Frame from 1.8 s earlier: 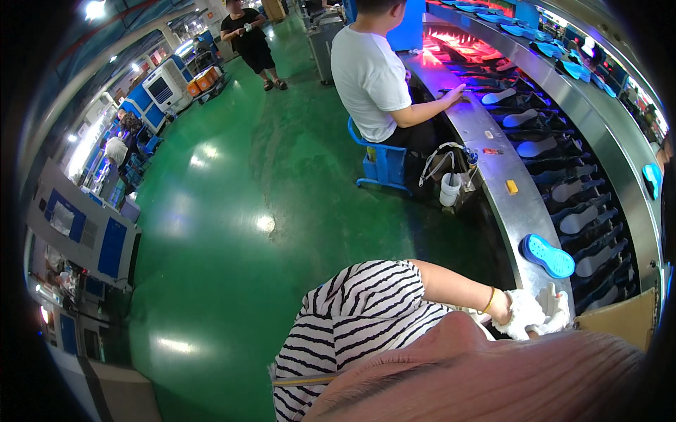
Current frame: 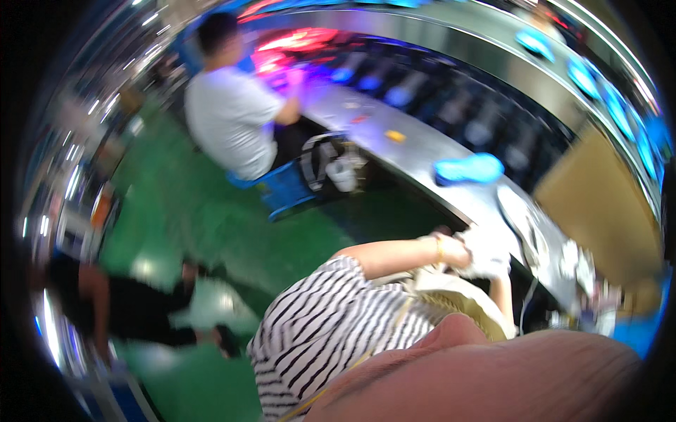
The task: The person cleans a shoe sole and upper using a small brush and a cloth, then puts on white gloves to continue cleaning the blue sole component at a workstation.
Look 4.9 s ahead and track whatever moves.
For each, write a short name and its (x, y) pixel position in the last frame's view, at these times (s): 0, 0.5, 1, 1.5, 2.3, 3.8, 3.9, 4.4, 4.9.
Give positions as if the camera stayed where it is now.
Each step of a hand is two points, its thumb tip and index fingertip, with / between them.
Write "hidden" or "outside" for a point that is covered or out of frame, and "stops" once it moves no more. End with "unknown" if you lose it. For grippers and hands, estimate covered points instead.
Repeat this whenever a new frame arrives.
left hand: (485, 266)/(489, 263) (522, 202)/(534, 214) (560, 193)/(562, 211) (565, 269)/(568, 265) (524, 228)/(530, 218) (463, 241)/(479, 218) (462, 242)/(478, 218) (465, 239)/(481, 218) (461, 244)/(480, 221)
right hand: (490, 237)/(483, 228) (464, 252)/(467, 233) (462, 240)/(455, 228) (481, 245)/(471, 231) (493, 247)/(490, 243) (551, 275)/(548, 265) (555, 275)/(554, 265) unknown

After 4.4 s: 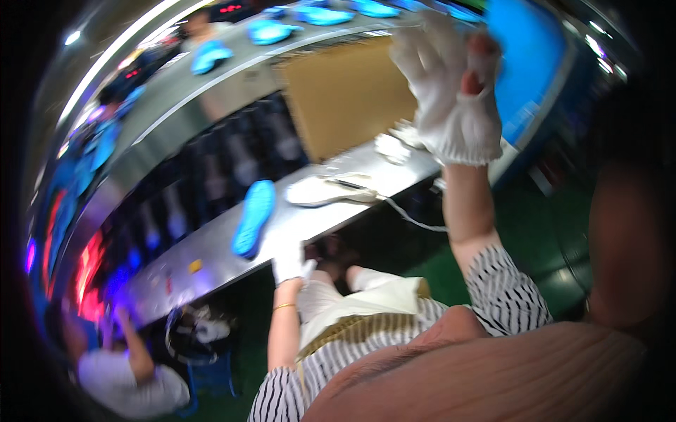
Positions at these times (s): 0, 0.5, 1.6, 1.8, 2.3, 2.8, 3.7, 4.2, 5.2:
blue shoe sole: (254, 218) (254, 218) (254, 218) (254, 218) (254, 218) (254, 218) (254, 218) (258, 214) (280, 227)
small brush with hose: (344, 184) (344, 184) (344, 184) (340, 177) (364, 169) (375, 194) (350, 203) (353, 196) (337, 195)
left hand: (312, 261)/(299, 237) (315, 267)/(301, 239) (314, 258)/(299, 233) (314, 258)/(298, 232) (315, 257)/(299, 232) (339, 214)/(326, 184) (311, 204)/(327, 209) (263, 228)/(244, 223) (277, 218)/(276, 217)
right hand: (477, 96)/(482, 46) (427, 164)/(408, 147) (385, 171)/(384, 166) (355, 171)/(356, 160) (387, 163)/(388, 160) (391, 193)/(389, 189) (357, 210)/(358, 202) (363, 197)/(363, 193) (349, 204)/(349, 194)

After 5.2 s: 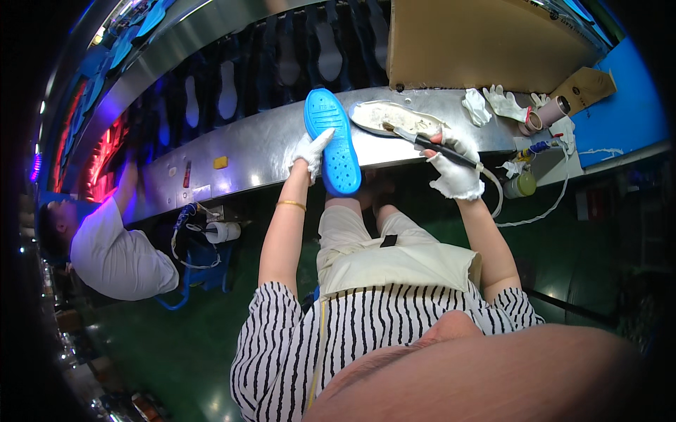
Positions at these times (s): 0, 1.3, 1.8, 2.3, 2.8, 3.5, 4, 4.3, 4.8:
blue shoe sole: (334, 142) (311, 147) (311, 147) (311, 147) (315, 145) (314, 149) (342, 153) (362, 169) (361, 168)
small brush with hose: (425, 142) (427, 159) (435, 139) (419, 151) (424, 142) (420, 138) (404, 123) (400, 122) (385, 159)
left hand: (334, 132)/(331, 128) (420, 167)/(417, 167) (398, 155)/(391, 152) (401, 157)/(403, 148) (316, 145)/(295, 138) (323, 154)/(311, 144) (292, 133)/(350, 115) (314, 136)/(375, 126) (310, 136)/(358, 126)
right hand: (429, 153)/(432, 142) (424, 158)/(427, 154) (436, 146)/(442, 138) (412, 156)/(414, 148) (429, 147)/(430, 136) (424, 145)/(428, 137) (407, 128)/(410, 118) (397, 128)/(400, 118) (390, 166)/(383, 157)

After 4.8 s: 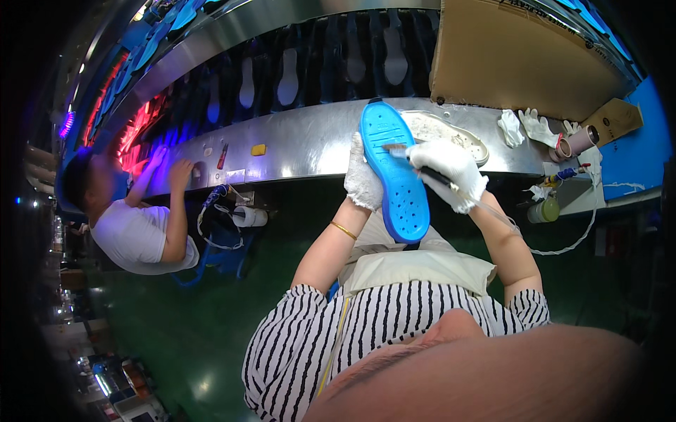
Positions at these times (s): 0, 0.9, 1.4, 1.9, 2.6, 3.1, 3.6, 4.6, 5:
blue shoe sole: (395, 172) (406, 176) (406, 176) (393, 178) (402, 164) (366, 124) (360, 104) (404, 123) (403, 127)
small brush with hose: (420, 165) (415, 152) (420, 149) (418, 172) (443, 182) (421, 182) (434, 162) (433, 165) (446, 154)
left hand: (350, 135)/(396, 132) (363, 146)/(400, 132) (362, 145)/(398, 133) (350, 146)/(389, 140) (372, 158)/(417, 158) (331, 137)/(385, 108) (325, 125)/(388, 89) (405, 94)/(415, 111) (410, 96)/(416, 115)
right hand: (425, 172)/(419, 163) (410, 154)/(412, 145) (413, 157)/(418, 144) (414, 183)/(416, 170) (436, 186)/(438, 180) (420, 182)/(423, 175) (432, 170)/(435, 162) (431, 174)/(428, 164) (442, 158)/(438, 151)

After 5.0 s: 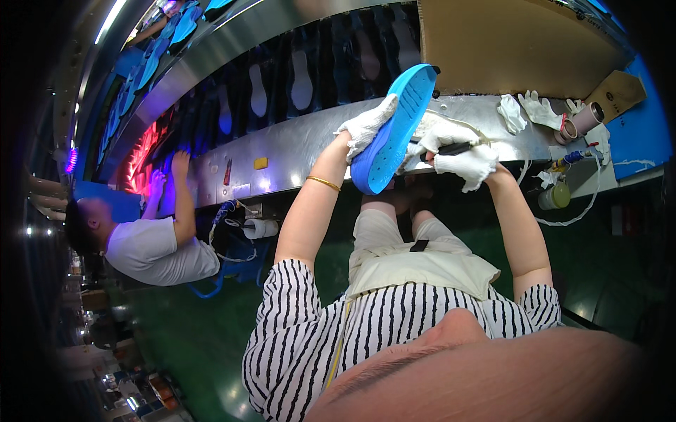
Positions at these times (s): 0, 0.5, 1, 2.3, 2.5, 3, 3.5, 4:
blue shoe sole: (394, 129) (332, 99) (412, 172) (393, 135) (397, 121) (366, 105) (368, 90) (371, 85)
small brush with hose: (438, 153) (439, 128) (442, 131) (440, 152) (430, 156) (414, 171) (420, 166) (422, 181)
left hand: (395, 97)/(407, 114) (295, 96)/(345, 79) (382, 145)/(419, 137) (346, 137)/(400, 118) (350, 136)/(404, 116) (336, 128)/(382, 100) (330, 115)/(385, 88) (326, 101)/(384, 84)
right hand: (434, 158)/(430, 150) (443, 136)/(444, 123) (435, 137)/(440, 124) (436, 157)/(435, 149) (432, 165)/(433, 156) (416, 172)/(416, 165) (422, 178)/(421, 166) (425, 183)/(423, 176)

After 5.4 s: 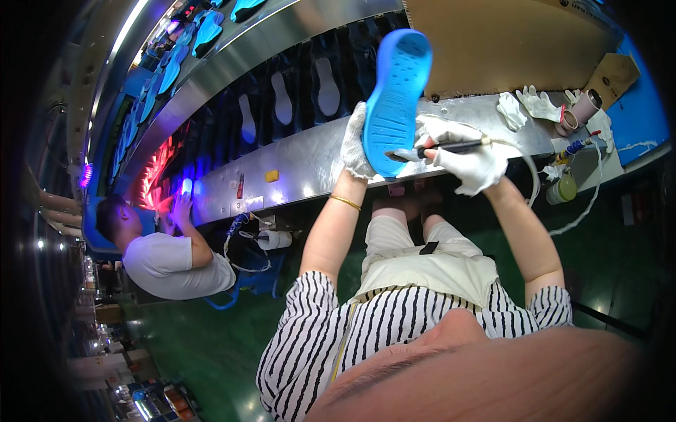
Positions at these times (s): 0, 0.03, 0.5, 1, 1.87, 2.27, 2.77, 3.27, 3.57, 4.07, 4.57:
blue shoe sole: (395, 103) (390, 101) (374, 113) (387, 128) outside outside outside hidden hidden hidden hidden
small brush with hose: (431, 152) (426, 152) (408, 165) (406, 162) (507, 115) (490, 129) (482, 129) (443, 147) (418, 160) (418, 179) (440, 196)
blue shoe sole: (247, 7) (247, 7) (247, 7) (247, 7) (247, 7) outside (246, 100) (405, 200) (412, 186) (397, 181) (415, 181)
left hand: (358, 104)/(402, 103) (353, 107)/(400, 101) (353, 126)/(388, 108) (369, 135)/(401, 124) outside (254, 13)/(252, 10) (154, 102)/(195, 106) (365, 151)/(420, 140) (366, 146)/(411, 130) (350, 147)/(401, 136) (381, 170)/(429, 170)
right hand: (431, 160)/(425, 153) (426, 163)/(421, 157) (412, 169)/(412, 161) (413, 157)/(411, 150) (507, 128)/(515, 117) (487, 135)/(491, 123) (480, 132)/(482, 120) (442, 154)/(445, 141) (417, 166)/(416, 152) (422, 187)/(421, 177) (442, 201)/(443, 193)

